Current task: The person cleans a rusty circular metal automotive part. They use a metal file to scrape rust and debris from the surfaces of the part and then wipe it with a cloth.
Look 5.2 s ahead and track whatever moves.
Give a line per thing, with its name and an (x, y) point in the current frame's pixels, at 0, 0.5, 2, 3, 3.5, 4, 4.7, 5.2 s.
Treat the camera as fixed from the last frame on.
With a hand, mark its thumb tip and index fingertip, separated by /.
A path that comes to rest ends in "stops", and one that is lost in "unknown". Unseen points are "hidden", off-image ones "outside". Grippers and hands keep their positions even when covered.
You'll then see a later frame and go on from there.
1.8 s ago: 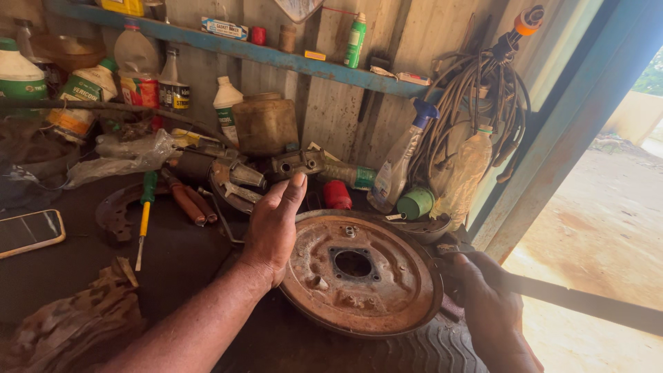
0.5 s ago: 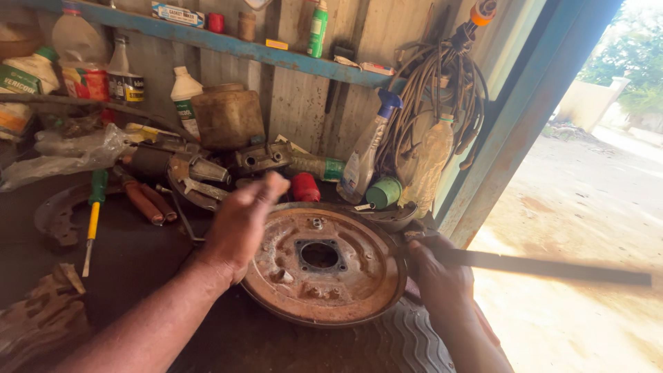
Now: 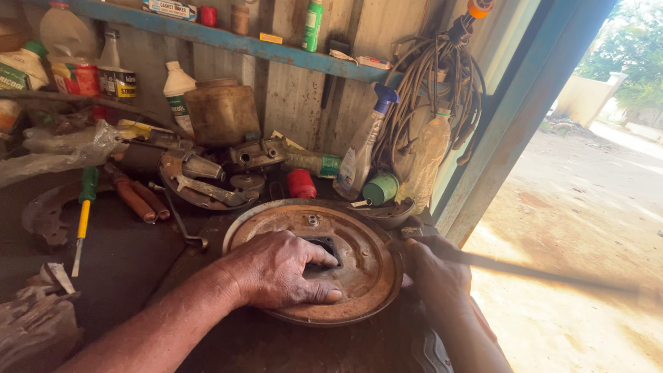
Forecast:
long flat metal file blade: (523, 271) (523, 272) (508, 290) (508, 292) (506, 292) (511, 287) (527, 284) (526, 273)
right hand: (414, 243)/(408, 244) (405, 241)/(405, 242) (402, 243)/(394, 241) (399, 245)/(394, 240) (398, 245)/(394, 241) (401, 245)/(395, 242) (415, 240)/(406, 244) (412, 245)/(408, 247)

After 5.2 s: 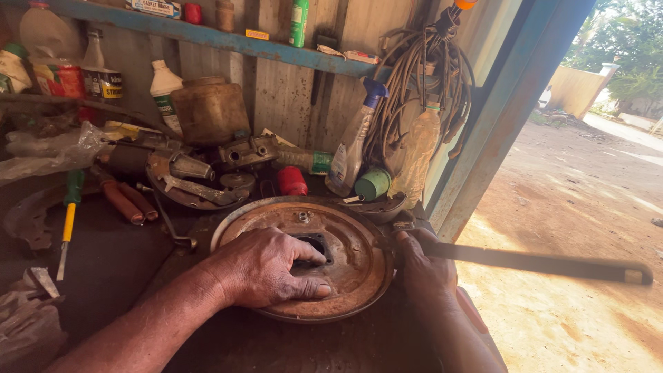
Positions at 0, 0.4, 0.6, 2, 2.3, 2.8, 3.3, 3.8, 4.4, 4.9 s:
long flat metal file blade: (518, 261) (510, 269) (503, 280) (508, 267) (515, 269) (517, 271) (513, 281) (524, 273) (515, 284) (527, 275)
right hand: (403, 236)/(400, 238) (398, 233)/(391, 235) (396, 230)/(388, 229) (401, 233)/(391, 236) (404, 231)/(395, 233) (404, 238)/(399, 233) (402, 233)/(401, 228) (407, 241)/(402, 240) stops

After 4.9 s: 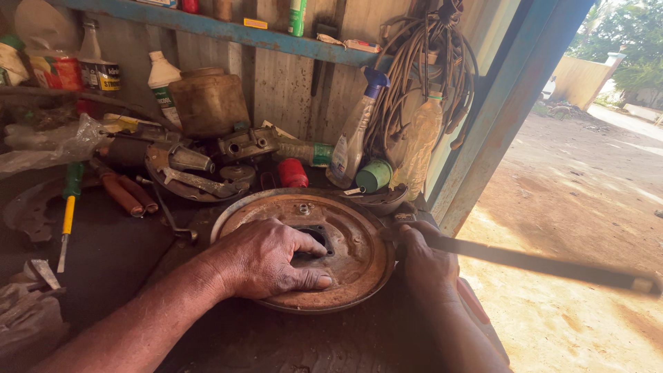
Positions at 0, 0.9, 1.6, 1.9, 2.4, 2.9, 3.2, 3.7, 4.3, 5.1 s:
long flat metal file blade: (526, 262) (505, 290) (505, 166) (488, 157) (410, 207) (455, 212) (449, 200) (440, 179) (538, 206) (515, 207)
right hand: (408, 228)/(399, 228) (390, 227)/(389, 220) (393, 238)/(400, 239) (384, 247)/(391, 250) (371, 239)/(373, 235) (382, 248)/(377, 244) (379, 251)/(372, 248) (371, 240)/(382, 248) (393, 227)/(388, 216) (420, 219)/(420, 219)

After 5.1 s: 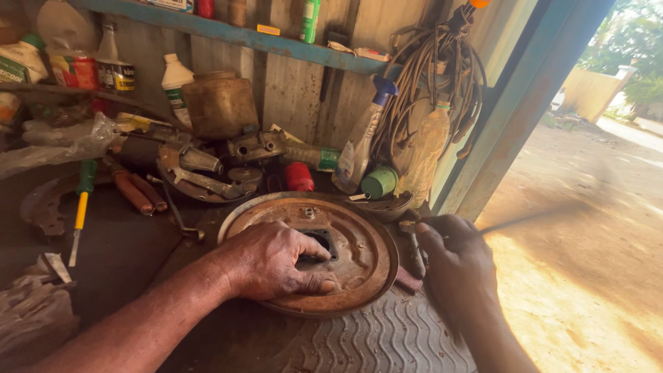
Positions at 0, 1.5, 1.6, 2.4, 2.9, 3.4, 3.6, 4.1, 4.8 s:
long flat metal file blade: (523, 220) (513, 251) (515, 267) (517, 266) (528, 221) (524, 200) (520, 199) (502, 162) (521, 181)
right hand: (427, 227)/(426, 227) (398, 250)/(388, 244) (393, 264)/(386, 257) (397, 273)/(383, 262) (398, 256)/(397, 247) (395, 270)/(396, 264) (393, 268)/(394, 261) (393, 261)/(398, 258) (400, 262)/(405, 267)

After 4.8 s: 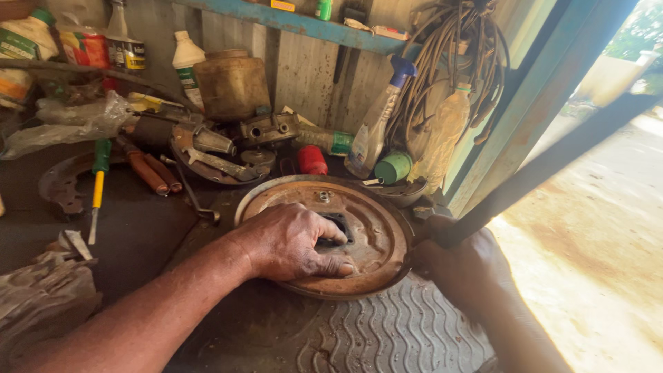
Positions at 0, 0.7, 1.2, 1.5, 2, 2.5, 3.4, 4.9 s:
long flat metal file blade: (544, 166) (496, 130) (526, 186) (544, 220) (529, 300) (507, 266) (456, 296) (467, 261)
right hand: (416, 247)/(420, 252) (395, 257)/(399, 258) (395, 263)/(395, 252) (407, 242)/(398, 239) (406, 260)/(406, 241) (414, 253)/(410, 245) (451, 249)/(452, 211) (450, 232)/(457, 189)

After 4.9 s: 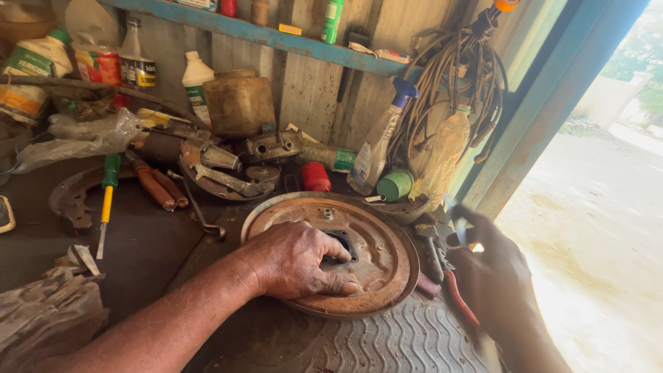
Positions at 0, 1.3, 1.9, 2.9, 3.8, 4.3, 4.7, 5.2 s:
long flat metal file blade: (471, 280) (522, 332) (507, 333) (524, 325) (519, 323) (519, 297) (515, 277) (506, 262)
left hand: (353, 293)/(343, 259) (357, 294)/(348, 261) (355, 294)/(346, 260) (368, 287)/(363, 255) (356, 292)/(352, 261) (355, 293)/(351, 261) (350, 289)/(345, 265) (349, 291)/(342, 272)
right hand: (455, 251)/(461, 208) (431, 284)/(422, 275) (426, 278)/(413, 269) (449, 285)/(430, 282) (422, 280)/(415, 272) (422, 253)/(421, 259) (425, 253)/(404, 247) (417, 247)/(401, 247)

